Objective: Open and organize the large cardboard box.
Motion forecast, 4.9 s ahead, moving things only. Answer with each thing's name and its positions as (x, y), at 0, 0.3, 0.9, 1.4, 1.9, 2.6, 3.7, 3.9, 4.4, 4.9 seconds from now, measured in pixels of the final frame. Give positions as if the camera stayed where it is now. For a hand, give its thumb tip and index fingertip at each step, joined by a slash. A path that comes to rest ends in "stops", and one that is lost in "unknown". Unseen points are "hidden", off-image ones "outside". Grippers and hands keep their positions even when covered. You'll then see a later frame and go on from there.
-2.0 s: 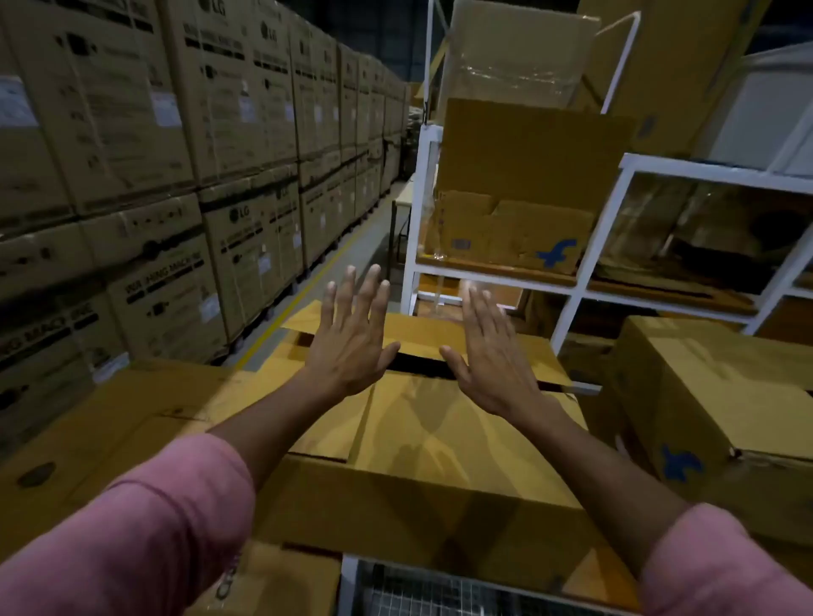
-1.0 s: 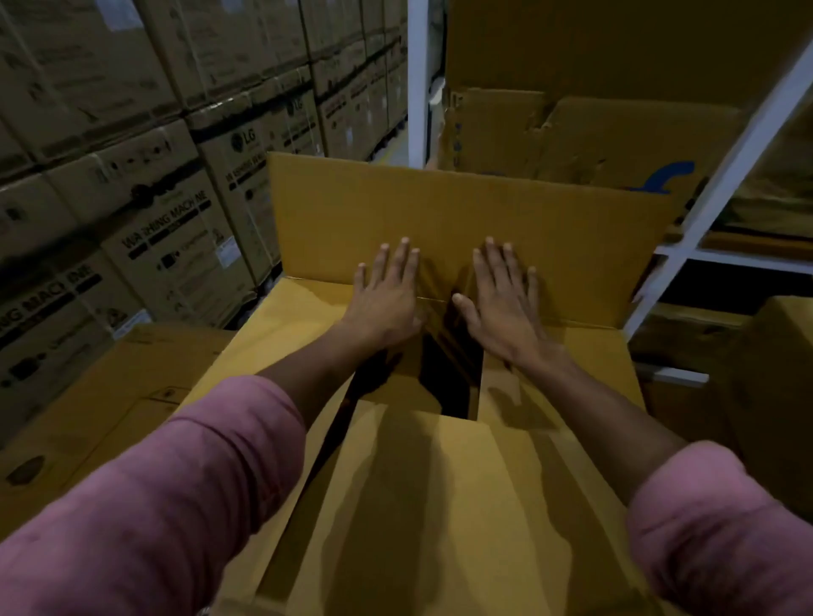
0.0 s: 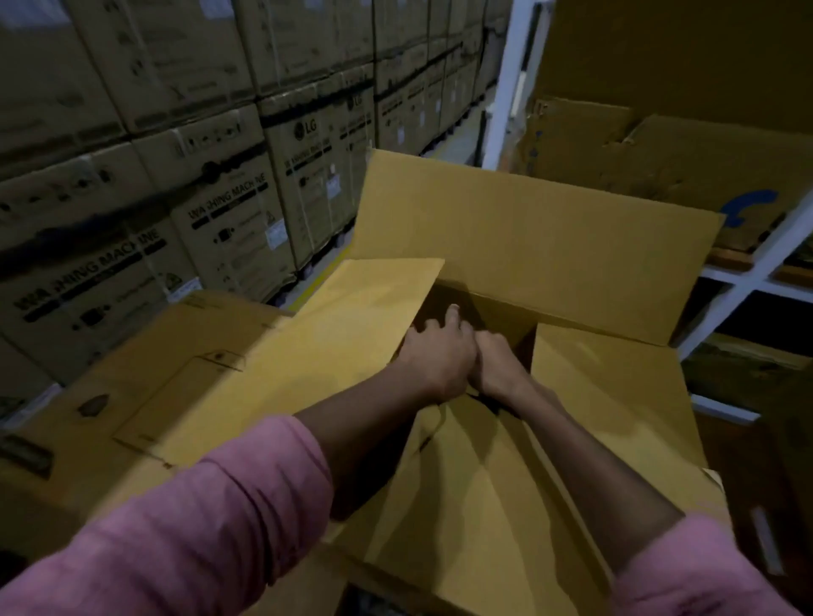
large plain cardboard box: (476, 425) (468, 434) (460, 418) (471, 430) (466, 439) (451, 464) (433, 431) (428, 435) (415, 439) (412, 436)
left hand: (456, 370)/(462, 320) (404, 368)/(403, 307) (318, 366)/(300, 349) (316, 371)/(308, 346) (342, 388)/(328, 336) (361, 541)/(381, 506) (365, 606)/(360, 568) (378, 574)/(357, 564) (530, 566)/(481, 533) outside/(524, 606)
right hand: (458, 355)/(458, 360) (397, 373)/(403, 369) (374, 387)/(386, 374) (386, 396)/(402, 382) (425, 362)/(444, 347) (417, 596)/(410, 530) outside/(415, 583) outside/(416, 578) outside outside/(652, 555)

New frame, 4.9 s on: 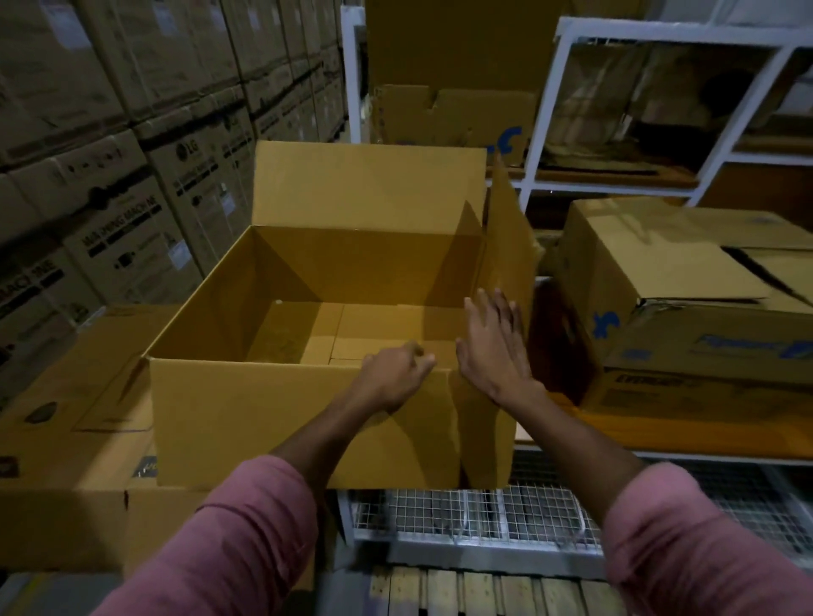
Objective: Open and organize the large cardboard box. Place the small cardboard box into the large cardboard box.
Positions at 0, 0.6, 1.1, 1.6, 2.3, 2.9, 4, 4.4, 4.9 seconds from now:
large plain cardboard box: (349, 349) (332, 333) (355, 334) (362, 347) (373, 333) stops
small Flipkart cardboard box: (699, 286) (699, 286) (699, 286) (699, 286) (699, 286) (699, 286) (713, 296) (713, 291) (711, 244)
left hand: (433, 356)/(422, 355) (405, 377)/(386, 378) (429, 379)/(415, 388) (449, 374)/(427, 382) (578, 280)/(571, 249) (676, 249)/(650, 223) (668, 246)/(633, 227) (670, 243)/(628, 226) (668, 187)/(620, 167)
right hand: (459, 338)/(470, 296) (465, 356)/(480, 342) (513, 366)/(513, 341) (524, 361)/(528, 348) (589, 261)/(599, 238) (695, 231)/(703, 224) (787, 246)/(788, 238) (789, 247)/(790, 237) (790, 194)/(790, 190)

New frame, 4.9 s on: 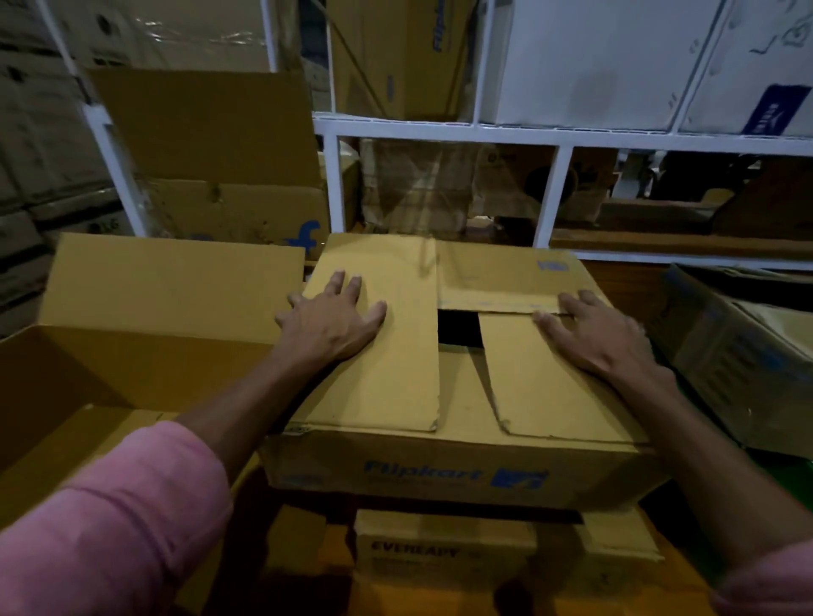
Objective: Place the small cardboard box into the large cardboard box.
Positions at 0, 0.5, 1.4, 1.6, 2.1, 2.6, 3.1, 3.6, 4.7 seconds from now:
small Flipkart cardboard box: (460, 368) (295, 347) (18, 430) (43, 456) (85, 479) (90, 477) (94, 476) (80, 472) (55, 469)
left hand: (384, 302)/(356, 275) (204, 264)/(187, 231) outside outside (14, 442)/(17, 409) (20, 443)/(21, 408) (25, 441)/(30, 405) (38, 445)/(43, 408) outside
right hand: (539, 311)/(559, 302) (392, 277)/(425, 262) (88, 383)/(162, 367) (114, 425)/(173, 402) (142, 448)/(197, 421) (148, 451)/(198, 421) (149, 453)/(203, 425) (110, 456)/(160, 427) (25, 490)/(67, 484)

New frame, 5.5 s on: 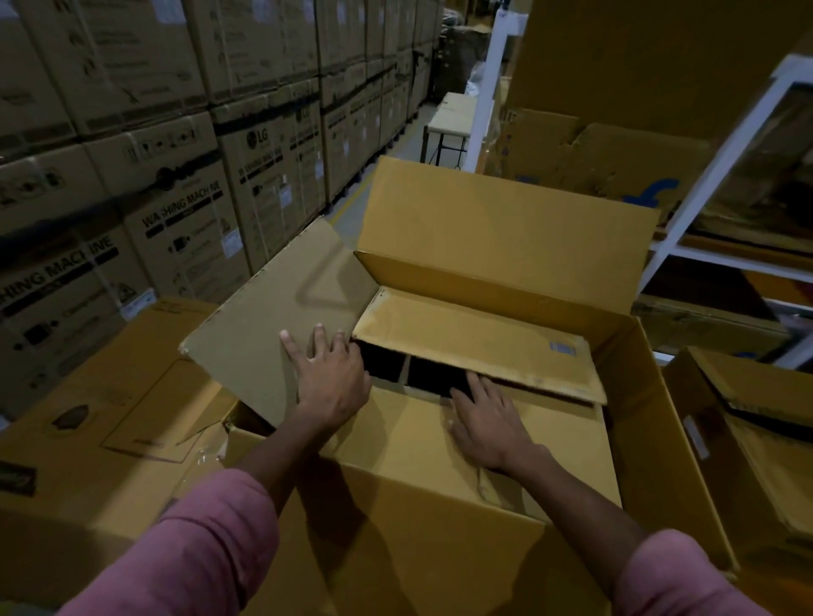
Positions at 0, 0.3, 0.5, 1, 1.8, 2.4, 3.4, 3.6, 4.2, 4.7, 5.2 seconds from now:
small Flipkart cardboard box: (464, 406) (456, 410) (457, 411) (444, 424) (428, 433) (431, 421) (421, 396) (423, 396) (435, 384) (441, 383) (442, 384)
left hand: (368, 370)/(350, 351) (435, 362)/(424, 318) (473, 336)/(464, 284) (487, 309)/(477, 259) (489, 302)/(484, 256) (470, 348)/(463, 340) (609, 438)/(586, 403) (547, 431)/(531, 419) (550, 355)/(538, 374) (527, 432)/(500, 420) (555, 463)/(520, 436)
right hand: (451, 418)/(454, 385) (459, 367)/(470, 321) (477, 338)/(492, 293) (508, 315)/(523, 286) (511, 327)/(519, 301) (491, 359)/(497, 361) (624, 429)/(625, 413) (596, 436)/(597, 432) (590, 403)/(573, 414) (539, 500)/(512, 476) (555, 489)/(532, 471)

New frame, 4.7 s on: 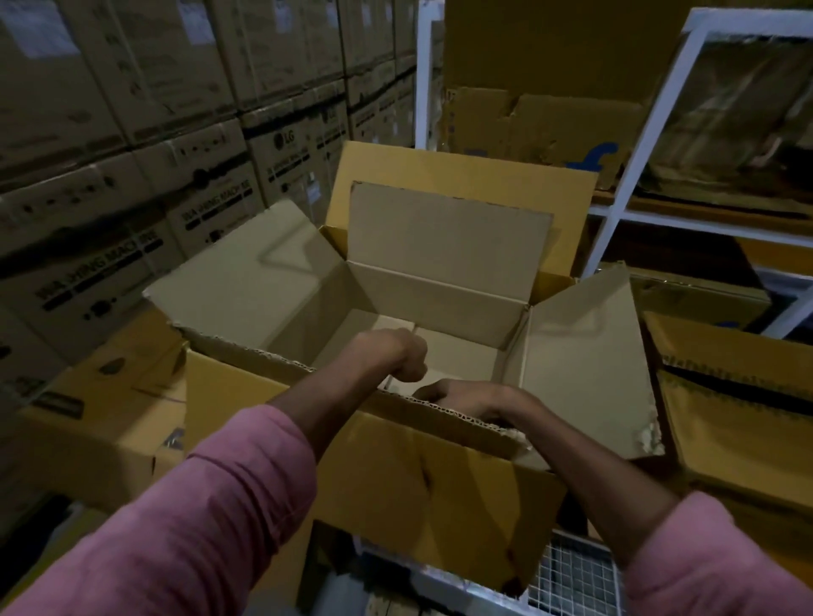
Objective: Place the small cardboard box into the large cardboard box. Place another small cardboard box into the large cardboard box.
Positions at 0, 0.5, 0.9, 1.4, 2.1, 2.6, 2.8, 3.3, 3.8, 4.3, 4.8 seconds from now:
small Eveready cardboard box: (743, 413) (743, 413) (743, 413) (743, 413) (743, 413) (743, 413) (743, 413) (774, 440) (758, 438) (753, 437) (755, 446)
left hand: (417, 361)/(404, 355) (425, 382)/(410, 365) (426, 383)/(411, 368) (433, 325)/(423, 324) (587, 316)/(588, 257) outside outside (759, 407)/(714, 366) (743, 399)/(710, 359) (739, 399)/(706, 356) (746, 407)/(712, 359)
right hand: (415, 414)/(409, 401) (427, 404)/(421, 395) (431, 401)/(428, 389) (453, 357)/(454, 362) (581, 320)/(590, 263) outside outside outside outside outside outside

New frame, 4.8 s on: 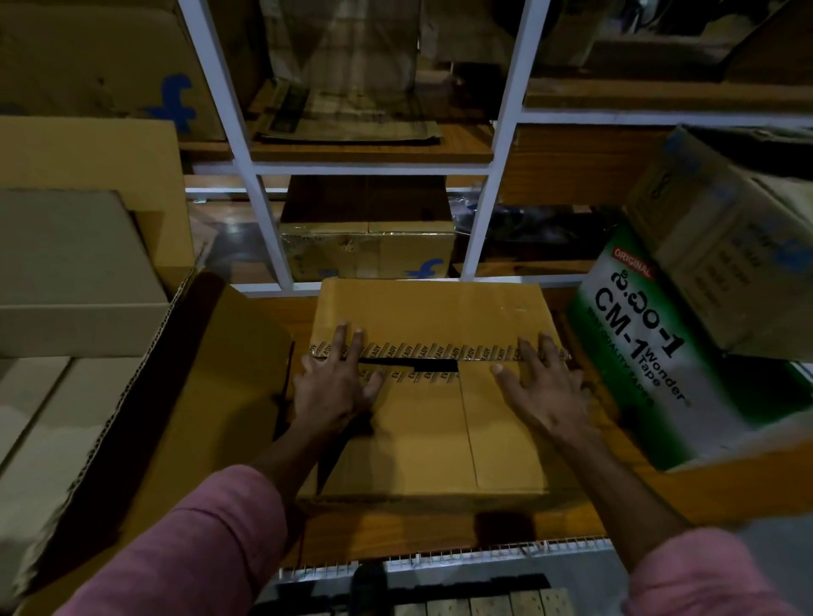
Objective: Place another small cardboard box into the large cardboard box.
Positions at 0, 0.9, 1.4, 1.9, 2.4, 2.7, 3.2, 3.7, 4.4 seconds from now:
small Eveready cardboard box: (434, 391) (459, 264) (329, 167) outside outside outside outside outside outside
left hand: (384, 372)/(358, 326) (356, 208)/(319, 138) outside outside outside outside outside outside outside
right hand: (500, 366)/(526, 339) (596, 214)/(636, 166) (521, 30)/outside outside outside outside outside/(42, 375) outside outside

